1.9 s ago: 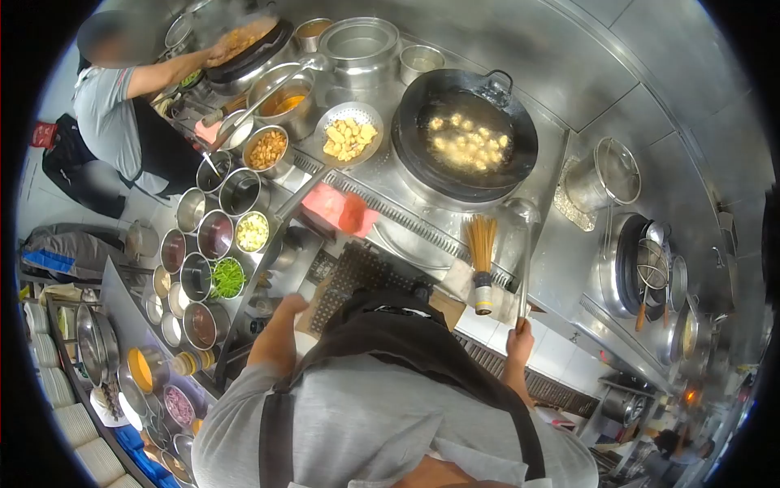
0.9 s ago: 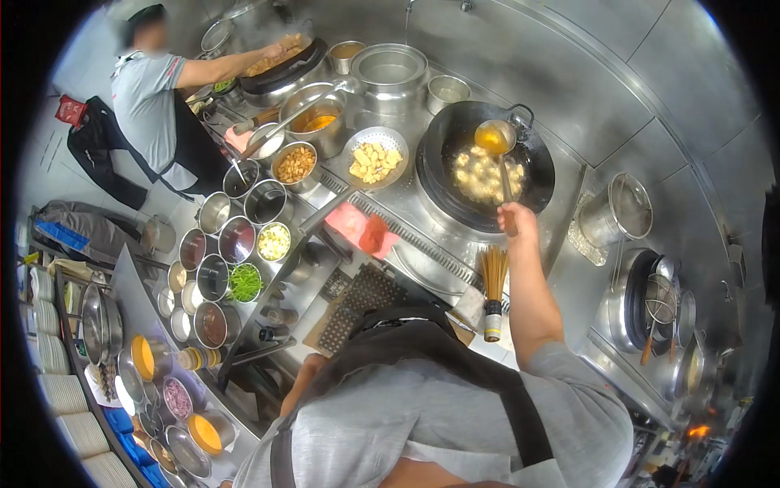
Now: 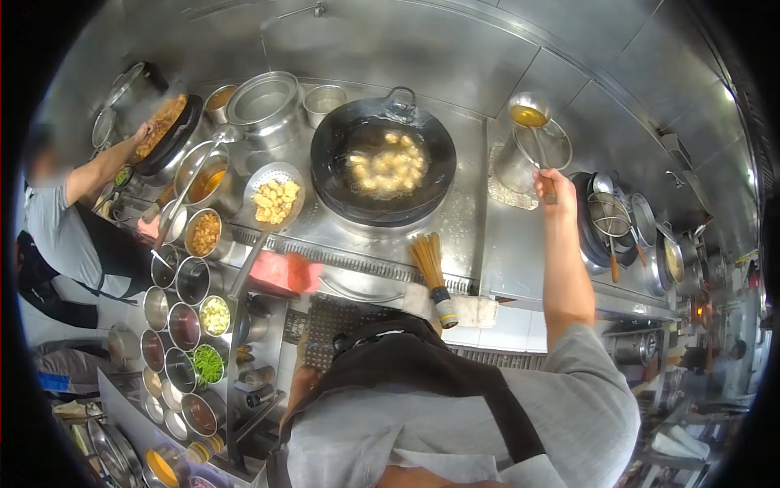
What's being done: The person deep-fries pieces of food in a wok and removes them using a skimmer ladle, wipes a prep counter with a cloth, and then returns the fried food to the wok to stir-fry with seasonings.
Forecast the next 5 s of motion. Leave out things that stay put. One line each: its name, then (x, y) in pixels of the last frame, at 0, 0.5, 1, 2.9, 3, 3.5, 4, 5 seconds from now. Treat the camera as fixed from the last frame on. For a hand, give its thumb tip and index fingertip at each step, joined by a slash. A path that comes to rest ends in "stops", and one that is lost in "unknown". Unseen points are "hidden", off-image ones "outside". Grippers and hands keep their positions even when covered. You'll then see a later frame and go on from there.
long-handled steel ladle: (539, 149) (527, 143) (395, 154) (528, 148) (489, 152) (386, 180) (385, 207) (560, 164)
left hand: (317, 376)/(315, 376) (307, 362)/(307, 364) (304, 388)/(307, 383) (309, 370)/(307, 370) (307, 368)/(304, 370) (312, 385)/(309, 382) (304, 379)/(303, 376) (315, 370)/(316, 369)
right hand: (544, 166)/(542, 168) (532, 209)/(540, 194) (424, 205)/(426, 186) (529, 215)/(538, 196) (500, 225)/(508, 203) (415, 237)/(419, 212) (424, 231)/(417, 230) (556, 193)/(558, 191)

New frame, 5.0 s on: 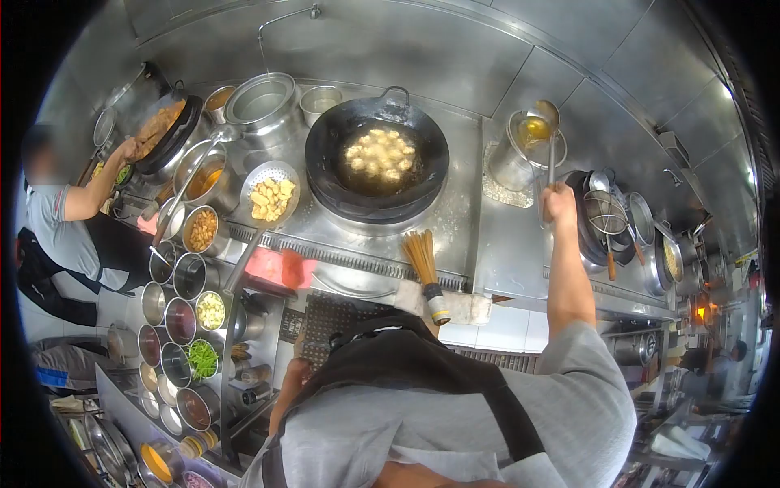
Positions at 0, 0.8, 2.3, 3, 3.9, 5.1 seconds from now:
long-handled steel ladle: (551, 159) (482, 244) hidden hidden hidden hidden
left hand: (309, 367)/(310, 366) (321, 372)/(319, 371) outside outside unknown
right hand: (547, 188)/(549, 186) (474, 306)/(485, 280) (361, 432)/(357, 426) (348, 487)/(345, 485) (346, 484)/(341, 479) outside

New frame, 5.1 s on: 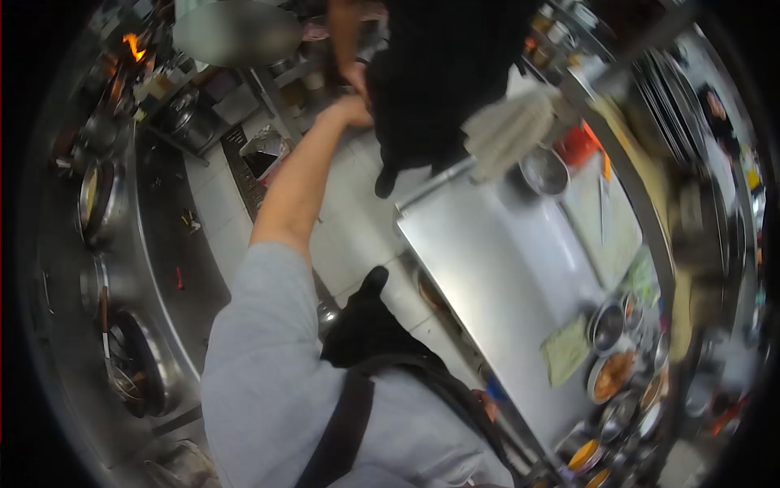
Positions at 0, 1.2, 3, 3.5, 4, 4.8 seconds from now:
left hand: (373, 124)/(365, 119) (404, 79)/(402, 68) (261, 189)/(259, 192) (312, 282)/(312, 285) (336, 249)/(339, 243) (318, 265)/(316, 264)
right hand: (474, 388)/(476, 386) (425, 157)/(428, 156) (437, 127)/(439, 129) (460, 290)/(462, 293) (456, 293)/(458, 290) (465, 278)/(465, 284)

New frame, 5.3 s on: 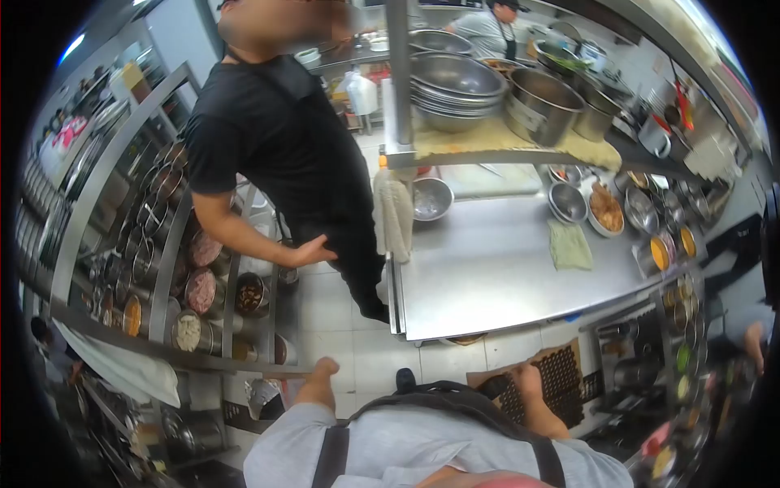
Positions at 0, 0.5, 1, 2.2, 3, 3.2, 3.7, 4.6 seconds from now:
left hand: (336, 366)/(332, 366) (443, 387)/(439, 383) (492, 382)/(486, 378) (595, 396)/(591, 396) (626, 427)/(623, 424) (623, 418)/(621, 414) (621, 389)/(619, 390) (630, 409)/(627, 407)
right hand: (513, 369)/(517, 370) (542, 428)/(544, 429) (603, 414)/(601, 416) outside outside outside outside outside

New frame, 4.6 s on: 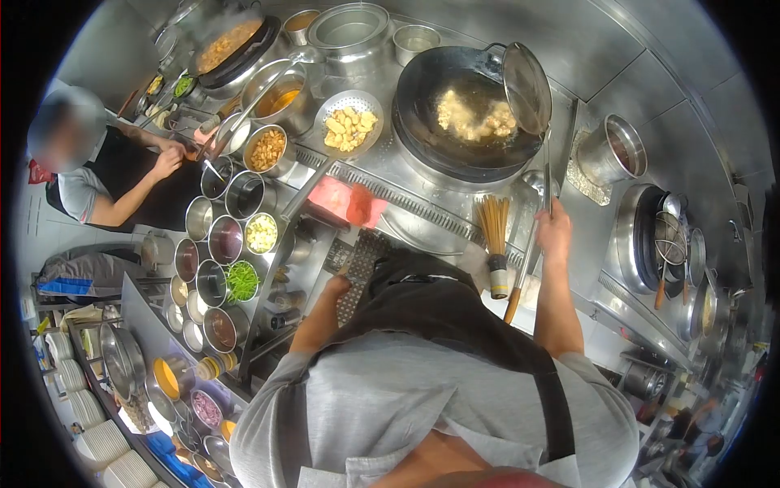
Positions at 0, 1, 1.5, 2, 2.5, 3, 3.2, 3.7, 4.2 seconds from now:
wire mesh skimmer: (526, 91) (488, 116) (457, 82) (473, 104) (468, 94) (473, 99) (473, 105) (451, 83) (463, 98)
left hand: (349, 284)/(349, 285) (344, 300)/(345, 296) (355, 275)/(354, 274) (340, 297)/(339, 300) (351, 278)/(351, 276) (342, 291)/(338, 290) (347, 288)/(347, 283) (340, 286)/(342, 280) (345, 281)/(346, 279)
right hand: (546, 211)/(548, 191) (525, 239)/(520, 226) (508, 198)/(505, 179) (536, 218)/(533, 201) (518, 207)/(516, 189) (516, 217)/(516, 198) (511, 218)/(507, 204) (491, 191)/(485, 184) (502, 211)/(498, 196)

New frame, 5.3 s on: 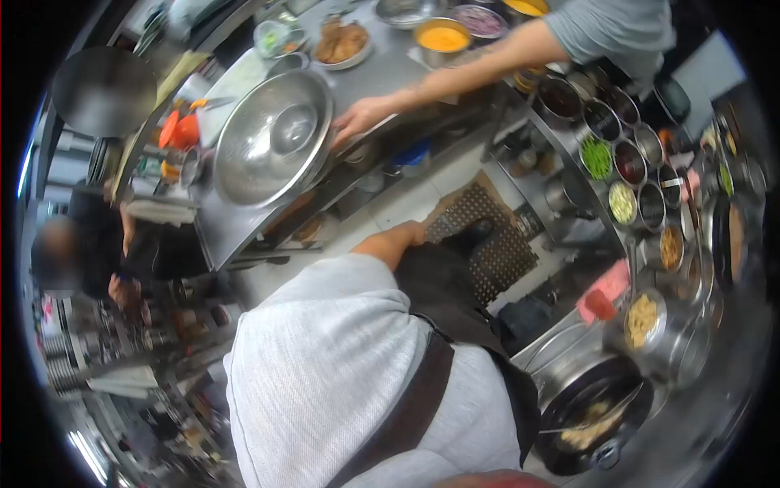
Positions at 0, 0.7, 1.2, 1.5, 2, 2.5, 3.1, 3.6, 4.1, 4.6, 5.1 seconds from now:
wire mesh skimmer: (606, 409) hidden hidden hidden (589, 422) (589, 422) (589, 422) hidden hidden hidden hidden
large perforated steel basin: (273, 138) (265, 139) (244, 148) (215, 136) (207, 96) (207, 97) (207, 97) (207, 97) (207, 97) hidden hidden
left hand: (418, 239)/(416, 237) (276, 186)/(287, 178) (231, 205)/(236, 197) (207, 194)/(213, 187) (210, 108)/(213, 106) (240, 110)/(247, 107) (438, 165)/(440, 158) (229, 21)/(219, 22) outside/(180, 0) outside outside
right hand: (539, 403)/(550, 401) (527, 321)/(539, 314) (514, 282)/(520, 274) (511, 283)/(515, 279) (495, 337)/(500, 335) (513, 364)/(516, 364) (560, 412)/(565, 416) (555, 283)/(565, 278) (518, 274)/(529, 269) (537, 261)/(546, 258) (504, 258)/(508, 260)

